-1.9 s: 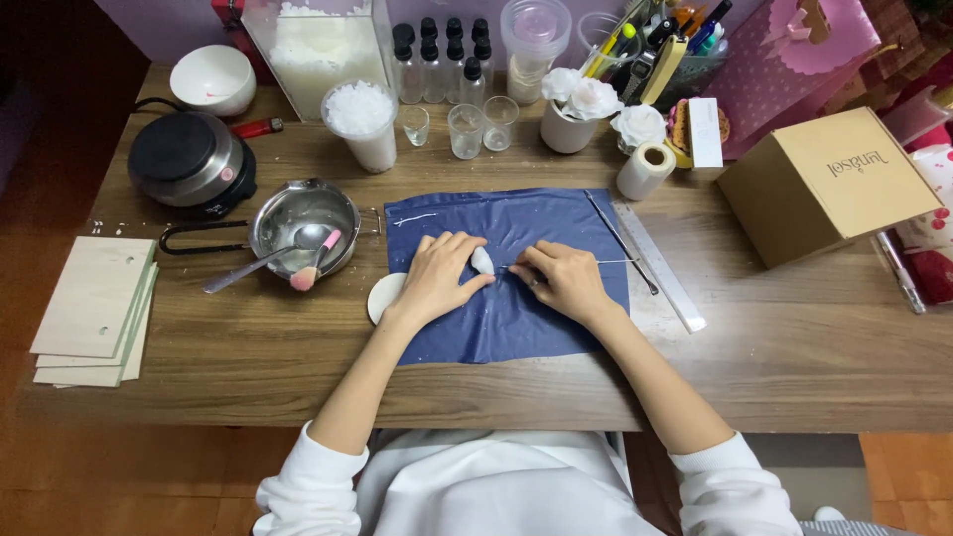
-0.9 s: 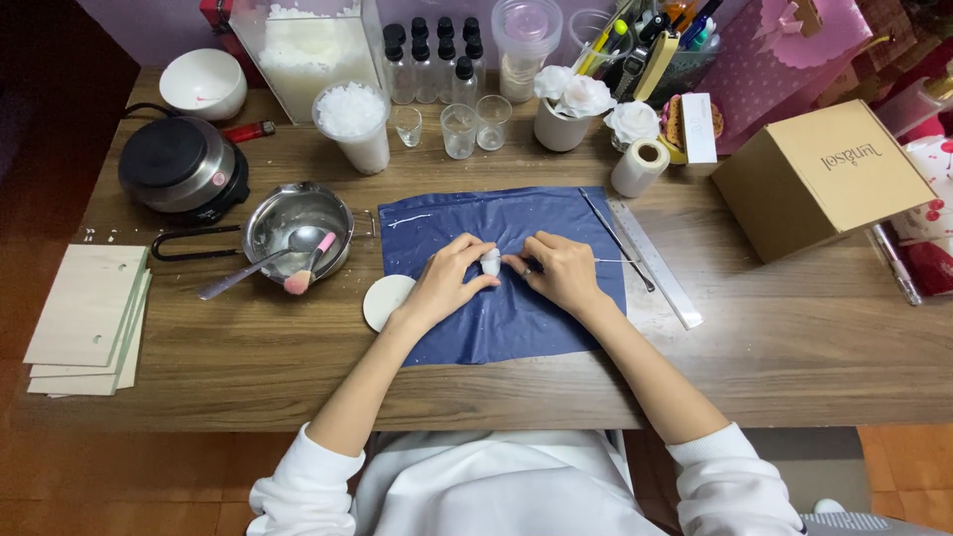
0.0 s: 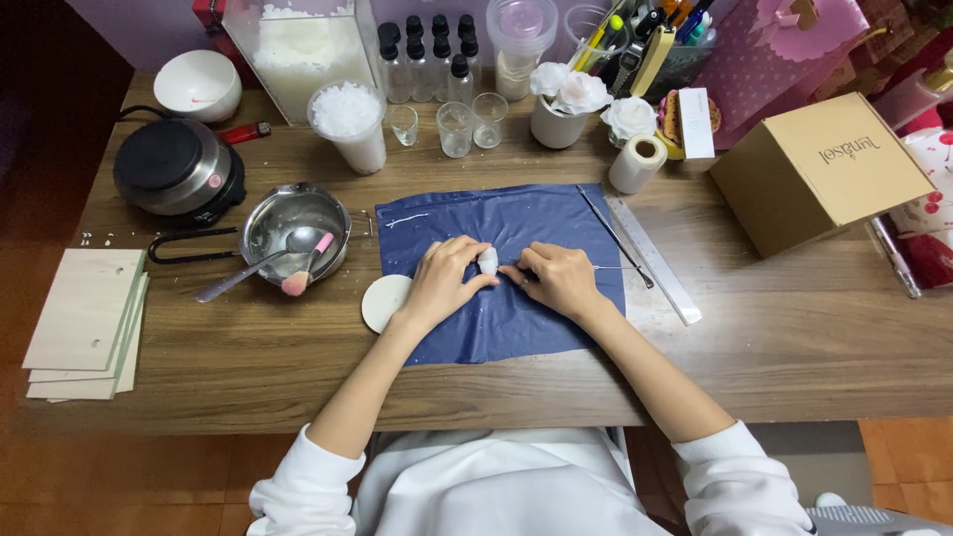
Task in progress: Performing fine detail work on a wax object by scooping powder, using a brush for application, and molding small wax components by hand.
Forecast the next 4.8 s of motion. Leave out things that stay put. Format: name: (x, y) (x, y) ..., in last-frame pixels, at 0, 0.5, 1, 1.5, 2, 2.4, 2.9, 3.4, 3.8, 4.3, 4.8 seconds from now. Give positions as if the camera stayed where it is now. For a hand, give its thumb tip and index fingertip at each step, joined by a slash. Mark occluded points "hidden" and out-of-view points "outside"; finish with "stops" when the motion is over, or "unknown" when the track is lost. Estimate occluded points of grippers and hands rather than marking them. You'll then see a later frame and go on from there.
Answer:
left hand: (496, 281)/(490, 247) (499, 281)/(489, 249) (498, 283)/(487, 250) (497, 282)/(487, 252) (496, 281)/(487, 251) (497, 283)/(485, 254) (496, 284)/(486, 254) (494, 276)/(485, 251) (491, 275)/(485, 255) (488, 273)/(477, 262) (499, 281)/(490, 248)

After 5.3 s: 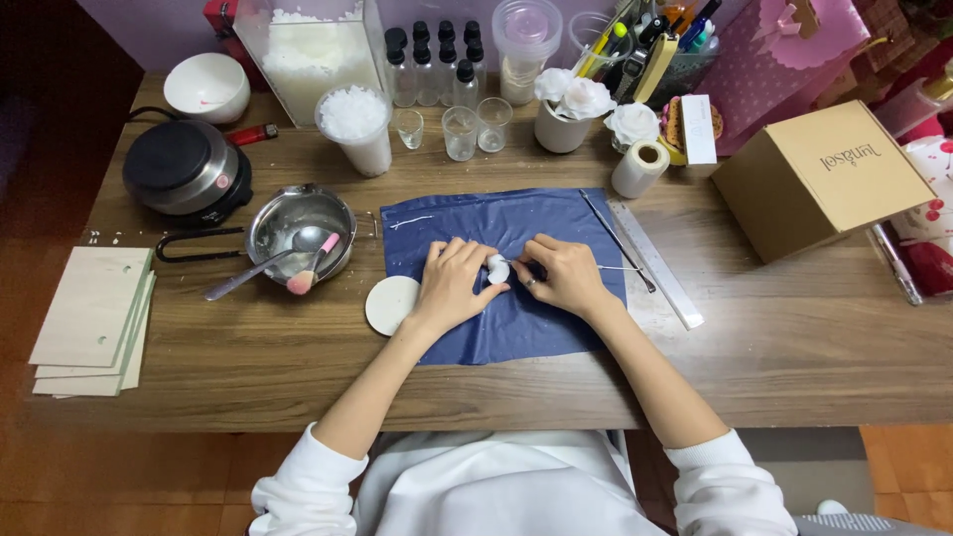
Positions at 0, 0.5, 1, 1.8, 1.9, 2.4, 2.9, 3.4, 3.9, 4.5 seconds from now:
right hand: (517, 267)/(529, 266) (517, 275)/(527, 275) (516, 276)/(528, 278) (517, 279)/(529, 283) (516, 281)/(529, 283) (516, 284)/(528, 285) (517, 277)/(545, 273) (523, 267)/(525, 265) (524, 269)/(530, 273) (519, 280)/(529, 285)

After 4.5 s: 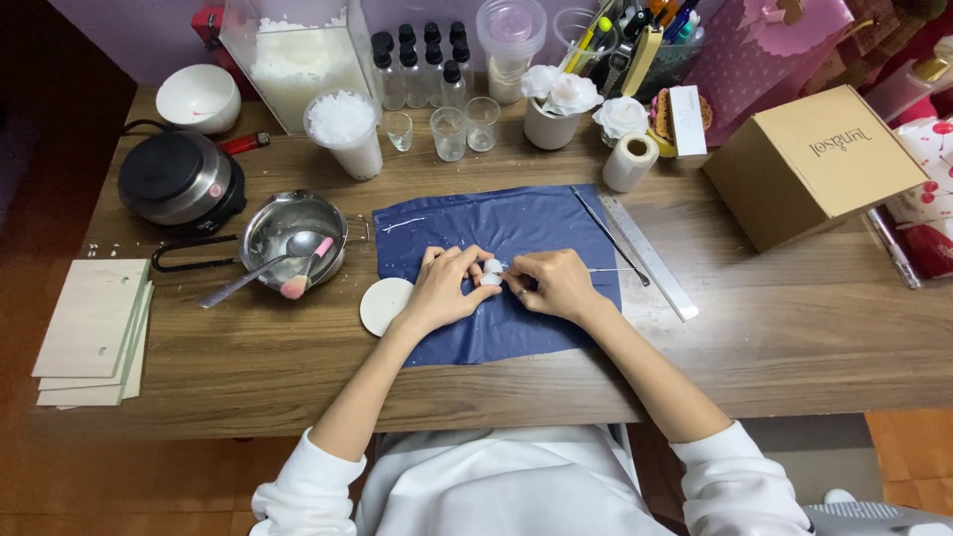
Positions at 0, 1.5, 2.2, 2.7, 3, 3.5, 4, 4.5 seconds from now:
left hand: (497, 292)/(491, 262) (501, 295)/(489, 266) (500, 295)/(477, 264) (489, 283)/(486, 266) (490, 270)/(484, 268) (489, 270)/(484, 256) (493, 276)/(491, 256) (495, 281)/(490, 262)
right hand: (511, 278)/(521, 283) (511, 283)/(520, 285) (510, 270)/(534, 270) (510, 273)/(516, 269) stops

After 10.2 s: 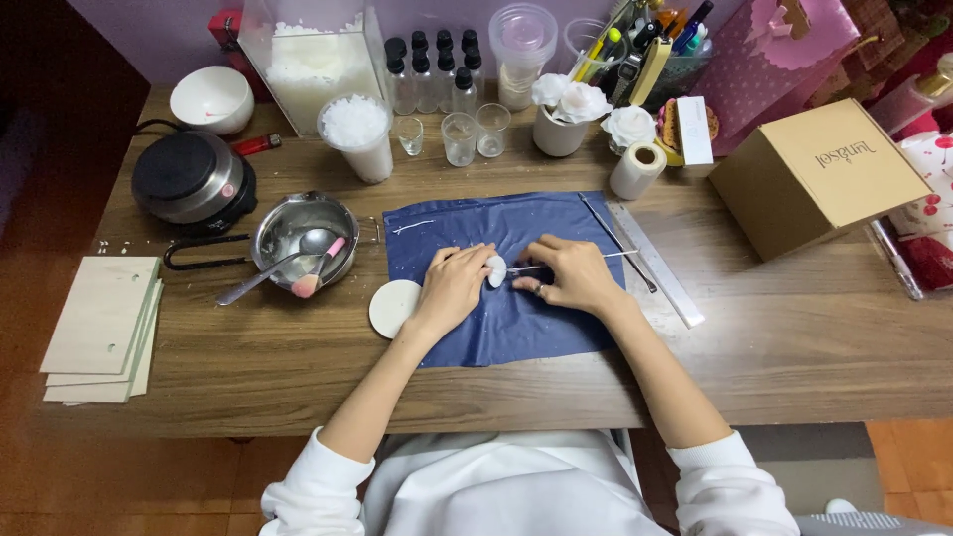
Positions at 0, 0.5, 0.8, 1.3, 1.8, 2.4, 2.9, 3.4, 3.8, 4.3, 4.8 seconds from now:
left hand: (487, 269)/(496, 258) (490, 271)/(497, 260) (492, 274)/(496, 266) (493, 278)/(493, 272) (493, 277)/(493, 272) (490, 277)/(492, 270) (488, 276)/(492, 268) (486, 276)/(492, 268) (473, 270)/(493, 260) (491, 271)/(489, 261) (500, 293)/(494, 259)
right hand: (516, 283)/(524, 265) (532, 283)/(543, 237) (520, 267)/(534, 271) (520, 265)/(537, 275) (523, 268)/(537, 283) (525, 272)/(534, 278) (523, 268)/(529, 271) (534, 273)/(539, 283) (531, 267)/(539, 270) (535, 266)/(538, 263) (529, 273)/(539, 279)

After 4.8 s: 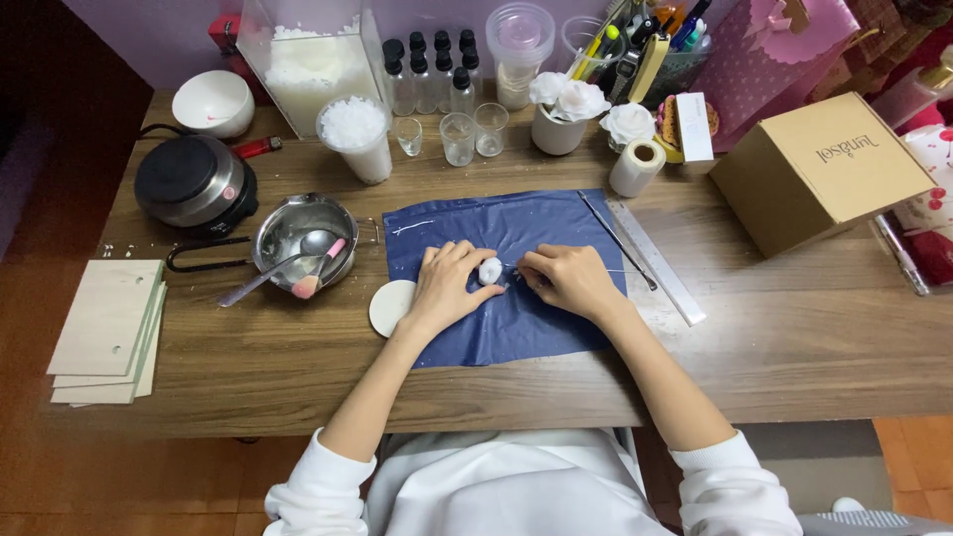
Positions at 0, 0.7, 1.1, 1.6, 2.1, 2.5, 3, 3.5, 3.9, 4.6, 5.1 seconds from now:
thin metal sculpting tool: (566, 268) (567, 250) (571, 251) (574, 257) (571, 255) (571, 257) (569, 257) (575, 258) (575, 260) (570, 263) (597, 249)
left hand: (499, 292)/(493, 258) (482, 267)/(496, 263) (490, 265)/(491, 260) (492, 266)/(502, 259) (496, 267)/(500, 260) (503, 272)/(499, 261) (496, 270)/(497, 260) (497, 269)/(498, 261) (498, 270)/(501, 260) (497, 271)/(500, 260) (488, 263)/(489, 250)
right hand: (528, 271)/(537, 277) (524, 264)/(534, 265) (522, 263)/(533, 264) (526, 264)/(536, 267) (520, 265)/(534, 268) (522, 268)/(535, 271) (521, 269)/(537, 271) (521, 271)/(537, 275) (520, 272)/(539, 278) (517, 273)/(542, 282) (533, 260)/(562, 263)

